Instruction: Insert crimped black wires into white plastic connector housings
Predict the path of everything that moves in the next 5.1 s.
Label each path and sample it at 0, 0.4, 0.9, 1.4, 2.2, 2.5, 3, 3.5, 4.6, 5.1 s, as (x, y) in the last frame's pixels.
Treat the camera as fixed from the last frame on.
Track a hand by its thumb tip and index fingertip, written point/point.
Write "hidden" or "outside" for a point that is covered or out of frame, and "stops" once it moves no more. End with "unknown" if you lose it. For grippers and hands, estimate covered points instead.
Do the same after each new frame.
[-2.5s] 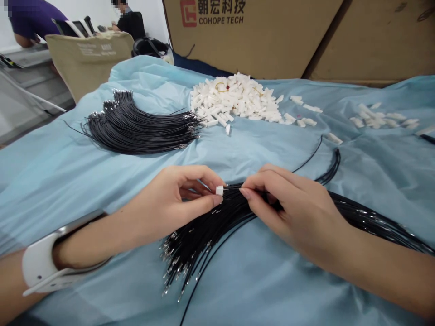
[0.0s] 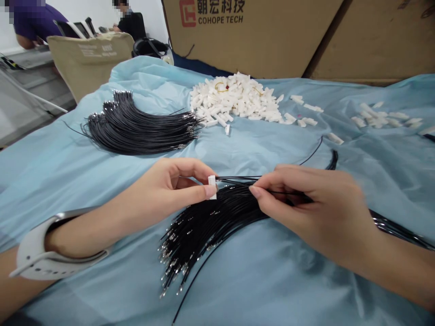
white plastic connector housing: (212, 187) (213, 189) (221, 197) (216, 187) (214, 188) (214, 189) (214, 189) (217, 185) stops
crimped black wire: (285, 193) (285, 193) (287, 191) (283, 183) hidden hidden hidden hidden hidden hidden
crimped black wire: (224, 238) (224, 238) (224, 238) (248, 222) (281, 199) (281, 199) (280, 195) (283, 187) hidden hidden
left hand: (222, 191)/(216, 188) (222, 190)/(217, 190) (224, 203)/(229, 204) (222, 194)/(221, 192) (220, 191)/(219, 187) (222, 190)/(221, 186) (220, 193)/(221, 190) (227, 189)/(222, 187) (221, 185)/(223, 186) (223, 189)/(223, 187)
right hand: (264, 189)/(262, 203) (262, 189)/(260, 202) (241, 196)/(239, 205) (240, 221)/(234, 234) (253, 196)/(240, 201) (255, 196)/(241, 198) (250, 197)/(239, 203) (240, 203)/(231, 205) (248, 193)/(243, 202) (252, 196)/(243, 204)

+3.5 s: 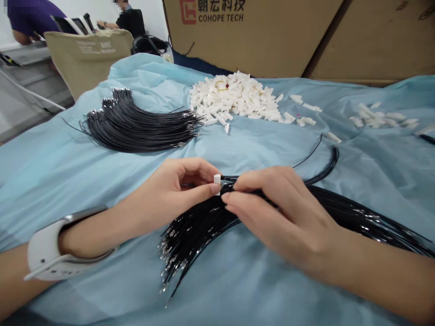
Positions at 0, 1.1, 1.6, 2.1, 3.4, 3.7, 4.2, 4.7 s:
crimped black wire: hidden hidden hidden hidden hidden (280, 206) (278, 194) (279, 194)
left hand: (227, 187)/(222, 185) (221, 183)/(223, 183) (223, 187)/(223, 185) (225, 188)/(222, 187) (227, 188)/(222, 190) (231, 196)/(220, 195) (227, 188)/(220, 190) (227, 192)/(221, 192)
right hand: (240, 200)/(231, 203) (248, 191)/(242, 200) (251, 193)/(242, 202) (249, 196)/(243, 205) (229, 214)/(232, 210) (234, 207)/(241, 215) (247, 196)/(245, 204) (246, 196)/(247, 210)

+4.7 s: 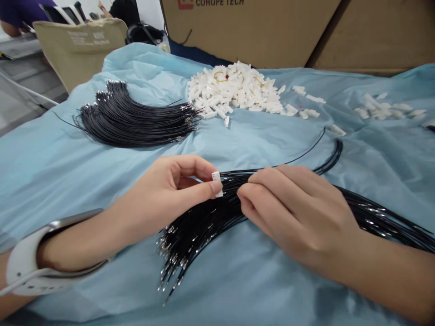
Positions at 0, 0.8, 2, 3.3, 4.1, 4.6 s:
white plastic connector housing: (217, 184) (219, 185) (224, 191) (230, 187) (232, 189) (219, 182)
crimped black wire: (281, 188) (282, 190) (287, 192) (289, 186) (290, 185) (284, 187)
left hand: (226, 187)/(220, 187) (229, 186)/(225, 186) (232, 194)/(227, 194) (216, 203)/(224, 173) (230, 204)/(229, 184) (226, 180)/(230, 188)
right hand: (246, 191)/(248, 205) (243, 197)/(243, 207) (235, 195)/(243, 211) (241, 191)/(245, 204) stops

